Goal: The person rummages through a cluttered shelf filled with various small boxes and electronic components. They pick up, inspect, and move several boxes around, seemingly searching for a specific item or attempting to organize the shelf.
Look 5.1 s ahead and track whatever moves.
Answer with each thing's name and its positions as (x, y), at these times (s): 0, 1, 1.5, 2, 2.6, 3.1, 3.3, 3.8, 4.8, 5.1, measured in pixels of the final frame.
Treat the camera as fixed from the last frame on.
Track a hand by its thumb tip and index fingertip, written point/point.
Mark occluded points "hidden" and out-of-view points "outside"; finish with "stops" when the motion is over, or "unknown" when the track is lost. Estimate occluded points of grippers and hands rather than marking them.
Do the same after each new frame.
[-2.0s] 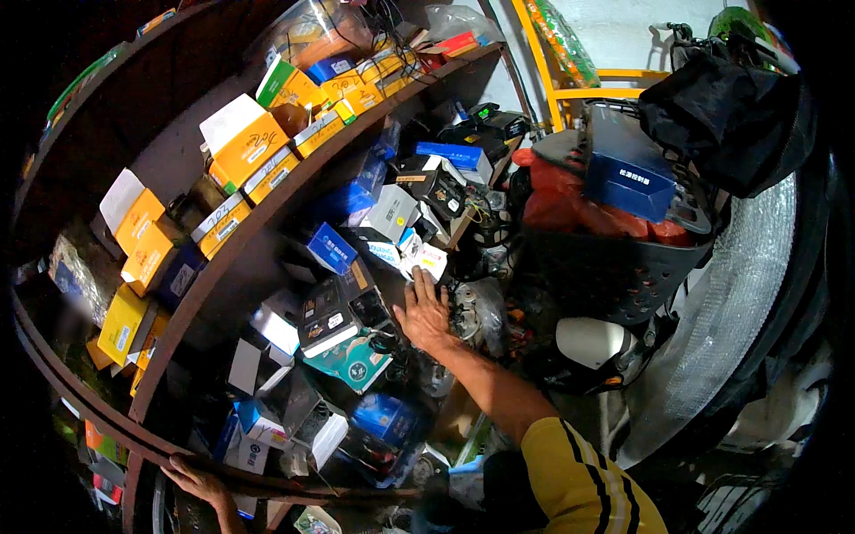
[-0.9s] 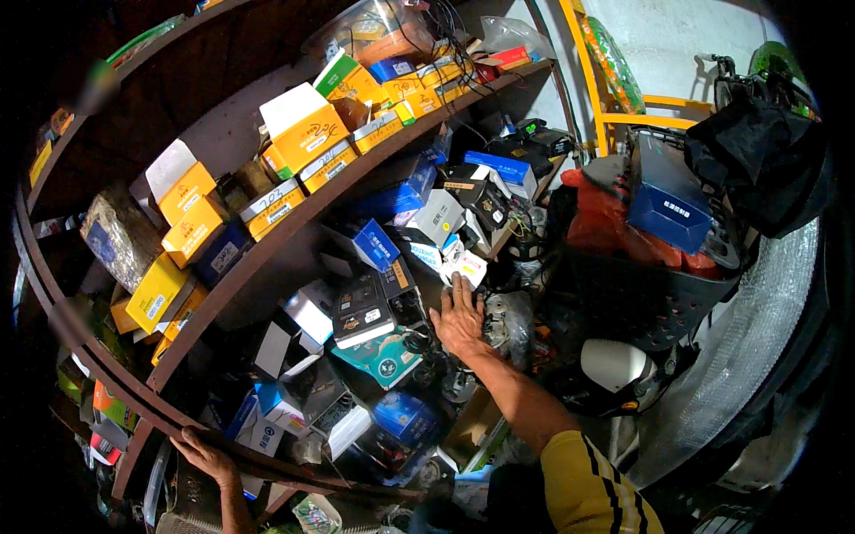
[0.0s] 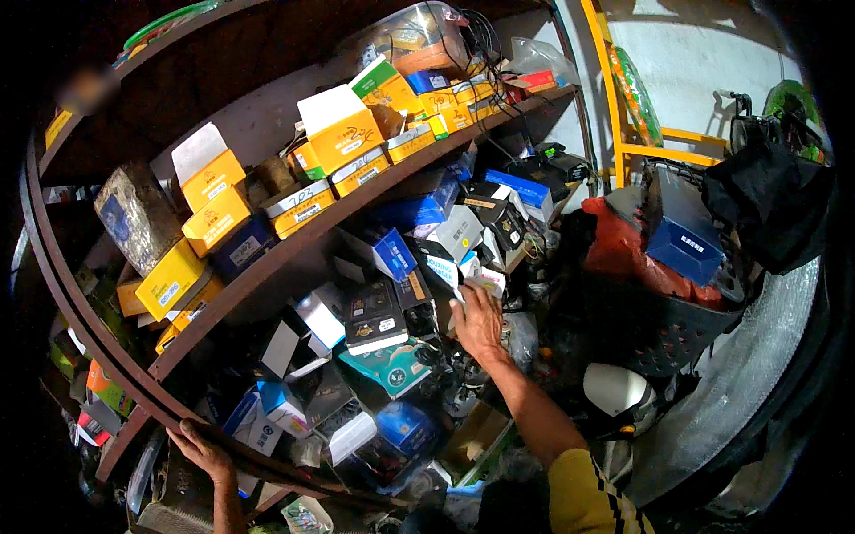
left hand: (180, 423)/(166, 413) (182, 430)/(164, 420) (181, 436)/(160, 428) (179, 433)/(162, 425) (173, 439)/(154, 435) (172, 438)/(151, 433) (175, 439)/(153, 427) (169, 438)/(145, 426) (163, 436)/(148, 430) (163, 432)/(149, 435)
right hand: (453, 304)/(462, 289) (419, 233)/(418, 224) (441, 221)/(453, 199) (452, 227)/(455, 209) (469, 235)/(491, 202) (481, 237)/(499, 201) (469, 241)/(500, 208) (508, 212)/(519, 203) (508, 220)/(502, 222) (517, 222)/(526, 209)

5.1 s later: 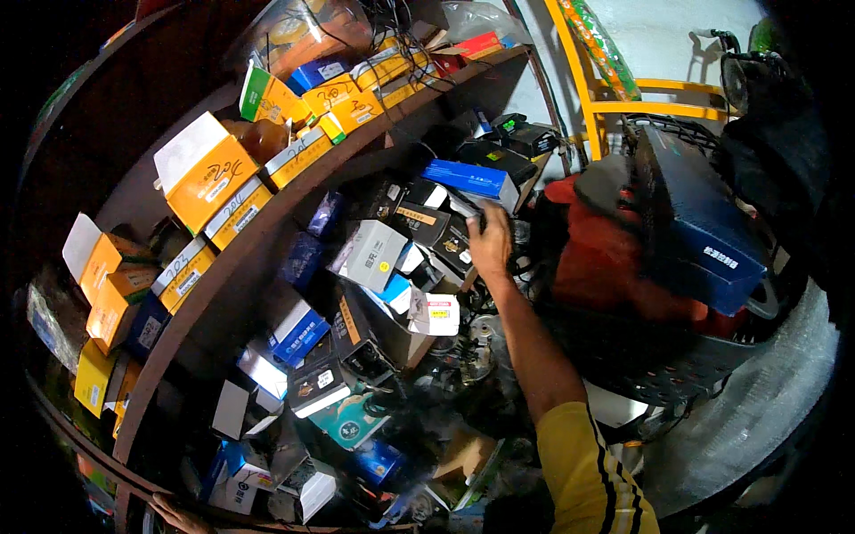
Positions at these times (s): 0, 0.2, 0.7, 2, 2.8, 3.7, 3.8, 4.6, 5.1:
blue and white carton: (472, 183) (472, 183) (466, 176) (446, 259) (437, 284) (522, 189) (522, 186) hidden hidden
left hand: (158, 496)/(150, 498) (159, 497)/(150, 498) (160, 503)/(151, 503) (169, 490)/(161, 482) (171, 486)/(162, 478) (174, 493)/(159, 485) (172, 493)/(158, 486) (168, 490)/(164, 483) (176, 481)/(177, 479)
right hand: (474, 219)/(483, 201) (498, 205)/(529, 176) (472, 196)/(501, 170) (508, 287)/(473, 280) (487, 301)/(443, 291) (535, 221)/(550, 229) (534, 216)/(552, 222) (366, 398)/(366, 371) (251, 453)/(235, 419)

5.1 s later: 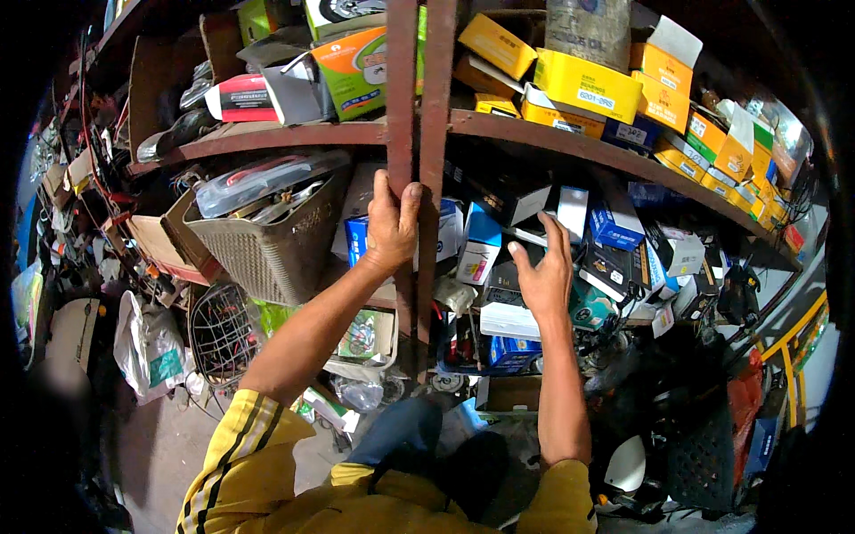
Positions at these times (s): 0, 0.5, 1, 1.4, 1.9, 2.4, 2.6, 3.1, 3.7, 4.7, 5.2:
black box with logo and white lettering: (516, 196) (516, 196) (516, 196) (516, 196) (516, 196) (516, 196) (516, 196) (505, 192) (535, 190) (589, 308) (570, 307)
left hand: (416, 186)/(406, 183) (423, 192)/(405, 191) (401, 281)/(358, 246) (401, 289)/(369, 261) (403, 288)/(372, 260) (393, 270)/(339, 223) (417, 209)/(364, 165) (421, 195)/(401, 182) (412, 198)/(398, 186) (423, 193)/(407, 184) (423, 190)/(407, 182)
right hand: (517, 249)/(542, 219) (484, 263)/(518, 221) (491, 259)/(524, 219) (494, 259)/(528, 220) (495, 257)/(532, 223) (483, 256)/(522, 225) (491, 254)/(530, 227) (500, 209)/(554, 179) (563, 168)/(546, 176) (643, 319)/(618, 287) (634, 327)/(610, 295)

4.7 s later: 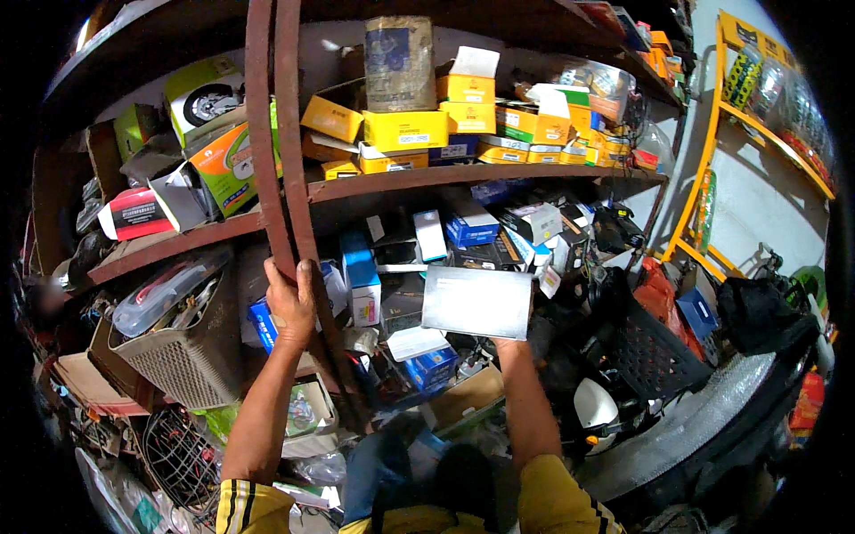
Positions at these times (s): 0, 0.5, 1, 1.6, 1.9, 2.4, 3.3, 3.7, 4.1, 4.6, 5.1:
black box with logo and white lettering: (477, 302) (461, 309) (463, 302) (446, 273) (436, 262) (436, 265) (471, 272) (469, 273) (446, 260) (403, 240) hidden
right hand: (528, 287)/(495, 274) (524, 297)/(490, 283) (523, 307)/(487, 286) (522, 286)/(494, 273) (510, 282)/(486, 267) (511, 285)/(483, 267) (527, 299)/(495, 274) (528, 300)/(494, 275) (519, 284)/(495, 271) (400, 240)/(435, 223) (366, 279)/(379, 253)

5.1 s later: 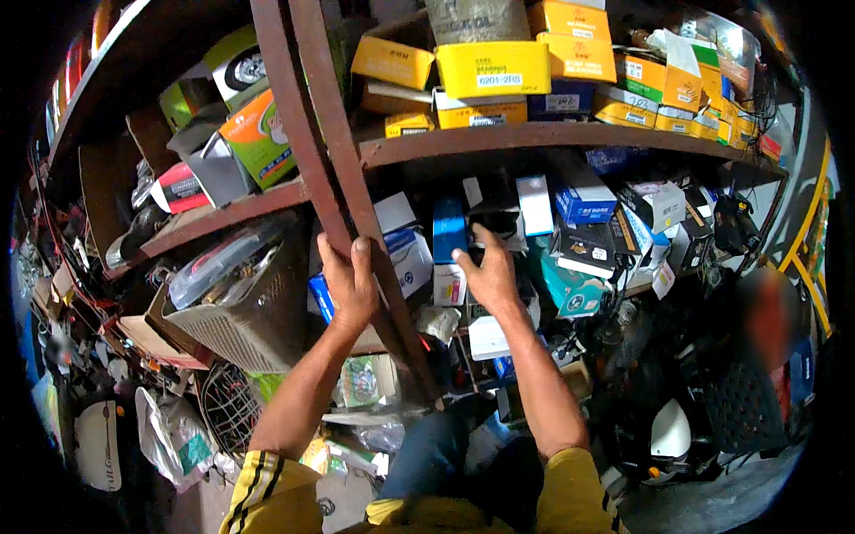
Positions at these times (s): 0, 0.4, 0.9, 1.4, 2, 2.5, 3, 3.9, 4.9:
black box with orange stripe: (486, 192) (486, 192) (486, 192) (486, 192) (486, 192) (486, 192) (486, 192) (487, 183) (531, 243)
left hand: (359, 240)/(340, 223) (360, 236)/(348, 231) (355, 235)/(341, 223) (356, 235)/(343, 223) (356, 236)/(341, 222) (355, 235)/(342, 223) (357, 242)/(342, 229) (369, 244)/(355, 240) (365, 235)/(353, 227)
right hand: (456, 251)/(475, 221) (465, 267)/(471, 233) (457, 238)/(468, 225) (456, 234)/(464, 228) (457, 235)/(463, 234) (454, 247)/(458, 241) (481, 200)/(496, 186) (459, 183)/(492, 140) (515, 299)/(599, 250)

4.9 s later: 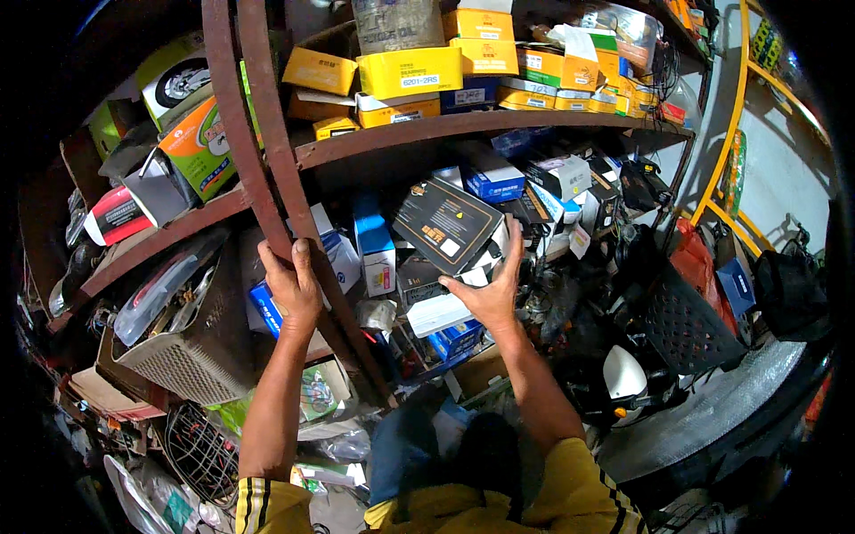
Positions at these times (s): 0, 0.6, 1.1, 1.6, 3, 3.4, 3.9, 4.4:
black box with orange stripe: (450, 226) (447, 226) (439, 225) (523, 253) (487, 376) (458, 408) (434, 429) (397, 450)
left hand: (297, 241)/(283, 236) (296, 239)/(283, 236) (293, 239)/(278, 232) (300, 238)/(285, 237) (441, 423)/(415, 373) (415, 446)/(390, 411) (401, 458)/(378, 426) (389, 474)/(352, 437)
right hand: (445, 278)/(514, 219) (437, 283)/(509, 223) (430, 280)/(492, 217) (583, 283)/(558, 255) (546, 369)/(546, 313) (522, 376)/(508, 345) (489, 397)/(481, 376) (413, 436)/(403, 420)

